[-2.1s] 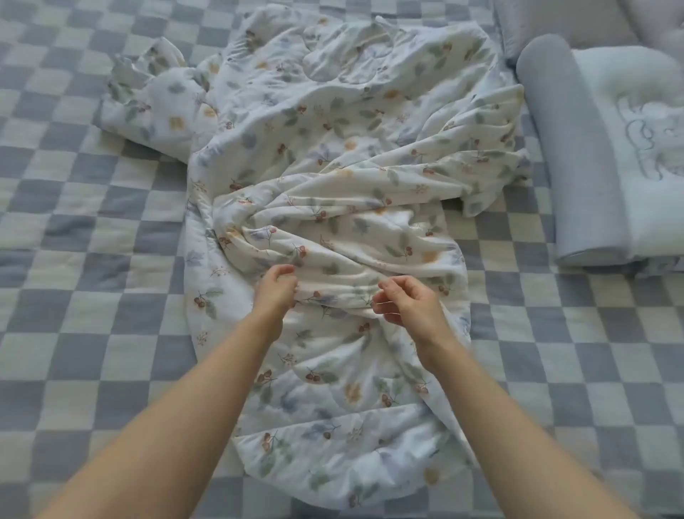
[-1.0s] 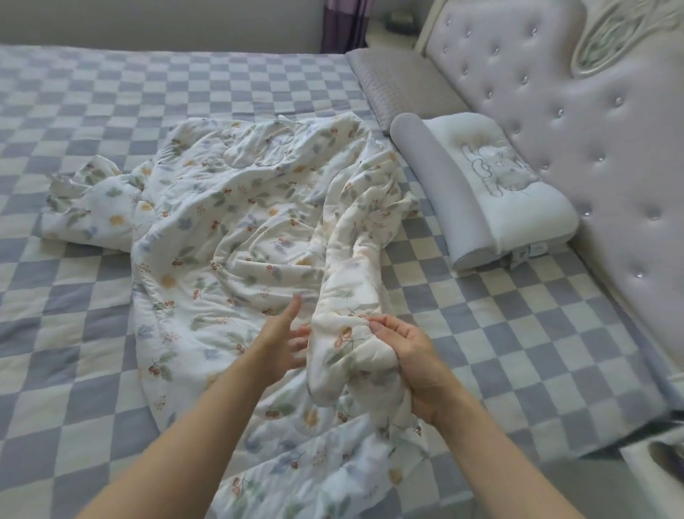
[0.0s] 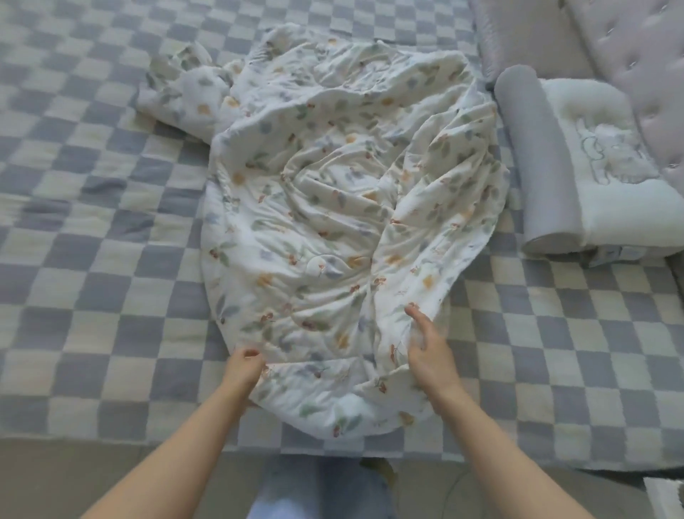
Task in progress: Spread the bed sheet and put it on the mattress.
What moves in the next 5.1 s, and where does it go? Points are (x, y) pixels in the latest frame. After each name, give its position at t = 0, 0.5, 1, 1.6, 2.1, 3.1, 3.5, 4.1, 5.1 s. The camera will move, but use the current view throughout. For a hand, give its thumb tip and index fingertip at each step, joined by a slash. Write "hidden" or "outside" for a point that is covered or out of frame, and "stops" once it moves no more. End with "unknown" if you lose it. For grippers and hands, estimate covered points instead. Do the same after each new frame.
white floral quilted bed sheet: (347, 219) (350, 197) (374, 182) (376, 184) (369, 217) (352, 232) (350, 242) (408, 245) (310, 176)
left hand: (263, 361)/(262, 353) (336, 335)/(349, 318) (342, 260)/(368, 299) (282, 218)/(307, 224) (146, 110)/(109, 67) (127, 154)/(145, 171) outside/(18, 61) (300, 302)/(303, 302) (211, 260)/(208, 264)
right hand: (416, 342)/(403, 300) (315, 350)/(318, 324) (448, 289)/(400, 262) (466, 289)/(451, 295) (616, 256)/(634, 198) (677, 64)/outside (660, 93)/outside (499, 277)/(473, 250) (240, 242)/(287, 215)

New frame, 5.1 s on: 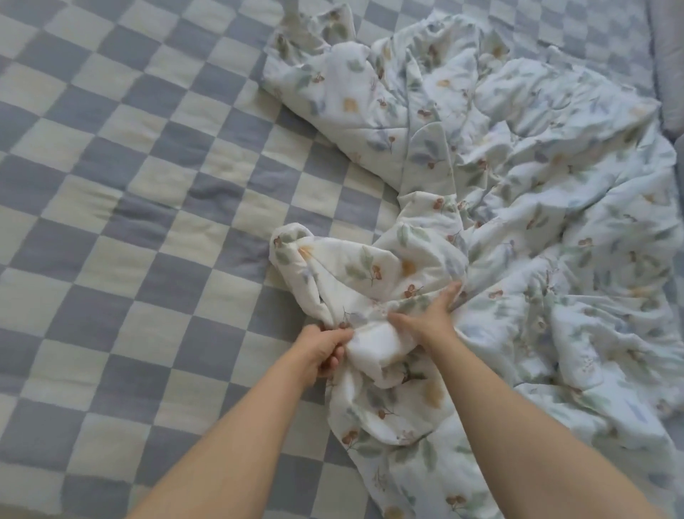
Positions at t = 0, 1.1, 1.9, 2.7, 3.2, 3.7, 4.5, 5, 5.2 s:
white floral quilted bed sheet: (502, 246) (429, 238) (415, 259) (251, 226) (64, 172) (178, 187) (178, 187) (204, 182) (214, 204)
left hand: (353, 332)/(346, 335) (270, 313)/(242, 313) (154, 281)/(161, 268) outside outside outside outside/(20, 382) (184, 385)/(182, 393) (113, 495)/(91, 512)
right hand: (391, 313)/(449, 284) (339, 409)/(366, 396) (314, 518)/(313, 483) outside outside outside (112, 437)/(144, 411) (251, 401)/(250, 395) (305, 372)/(304, 368)

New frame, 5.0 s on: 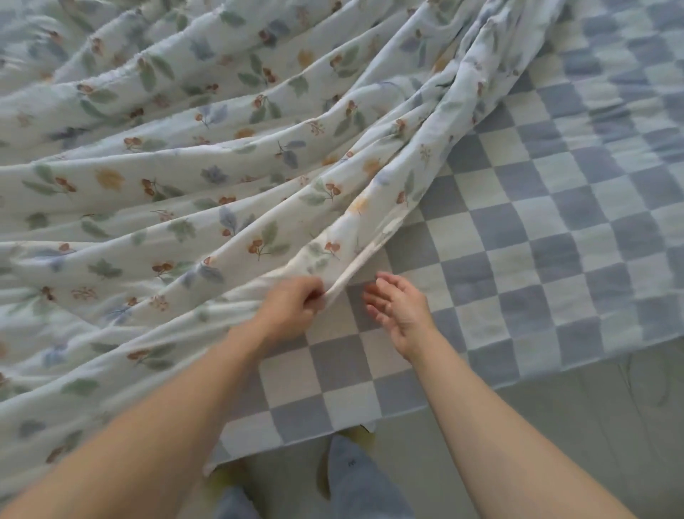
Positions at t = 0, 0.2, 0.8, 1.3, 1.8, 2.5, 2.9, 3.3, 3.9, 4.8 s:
white floral quilted bed sheet: (214, 171) (236, 180) (261, 148) (304, 143) (406, 155) (449, 156) (416, 155) (572, 101) (562, 67) (474, 111)
left hand: (317, 298)/(319, 304) (325, 376)/(320, 384) (432, 241)/(413, 222) (550, 376)/(599, 358) outside outside/(681, 256) (635, 288)/(601, 236) outside outside/(667, 129) (592, 203)/(540, 194)
right hand: (375, 283)/(372, 277) (409, 221)/(403, 229) (427, 332)/(404, 329) (622, 210)/(551, 231) outside outside outside outside outside (653, 116)/(662, 59)

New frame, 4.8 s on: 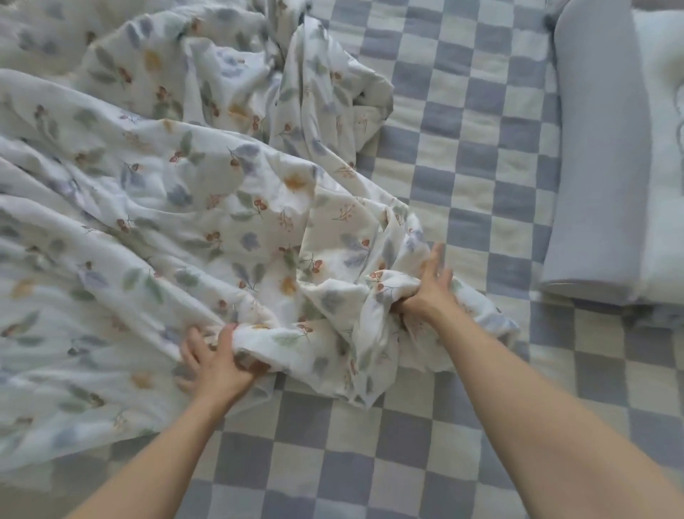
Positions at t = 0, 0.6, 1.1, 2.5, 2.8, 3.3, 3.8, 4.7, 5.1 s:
white floral quilted bed sheet: (203, 214) (333, 95) (347, 138) outside (523, 411) (515, 385) (582, 374) (611, 435) (606, 368)
left hand: (268, 363)/(235, 326) outside (352, 267)/(368, 261) outside outside (492, 518)/(498, 496) (659, 339)/(663, 332) outside (641, 458)/(669, 440)
right hand: (380, 303)/(436, 246) outside (481, 274)/(479, 260) unknown

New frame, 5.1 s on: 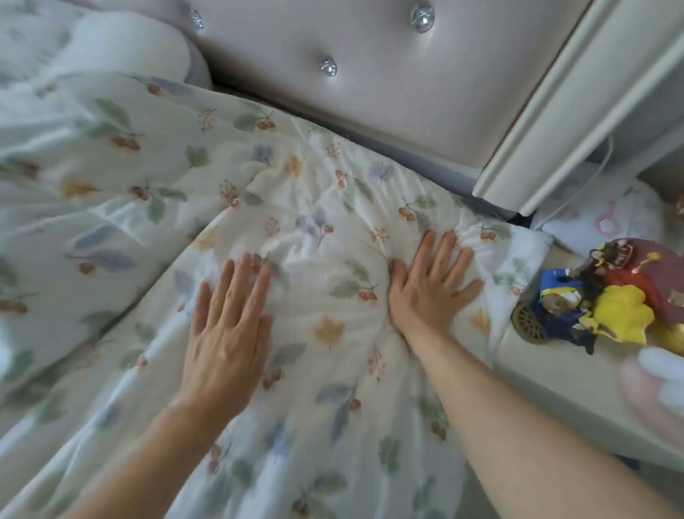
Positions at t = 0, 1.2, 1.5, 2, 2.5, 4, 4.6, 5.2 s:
white floral quilted bed sheet: (192, 278) hidden hidden outside hidden outside hidden hidden

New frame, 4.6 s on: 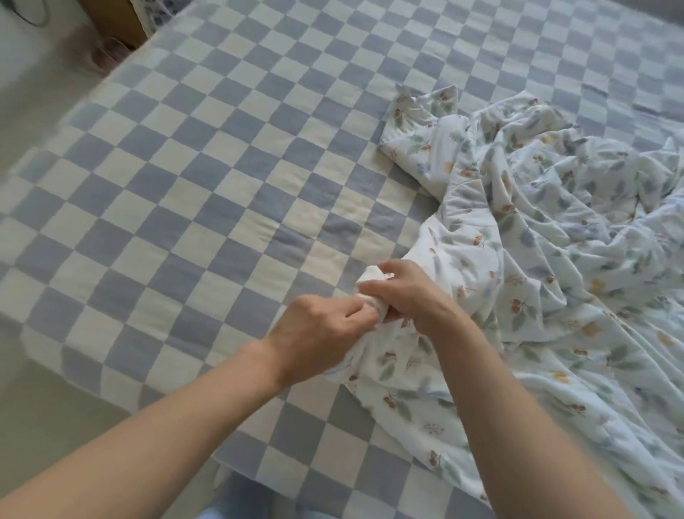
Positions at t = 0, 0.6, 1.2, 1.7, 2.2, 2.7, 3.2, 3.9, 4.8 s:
white floral quilted bed sheet: (545, 289) (513, 291) (444, 274) (274, 313) (184, 313) (154, 203) (192, 241) (215, 225) (245, 243)
left hand: (364, 314)/(361, 323) (289, 275)/(287, 250) (137, 323)/(144, 264) outside outside outside outside outside/(12, 32) (53, 147)/(39, 149)
right hand: (355, 281)/(361, 286) (257, 440)/(238, 436) (131, 281)/(112, 290) outside/(25, 281) outside outside outside outside (7, 223)/(11, 252)

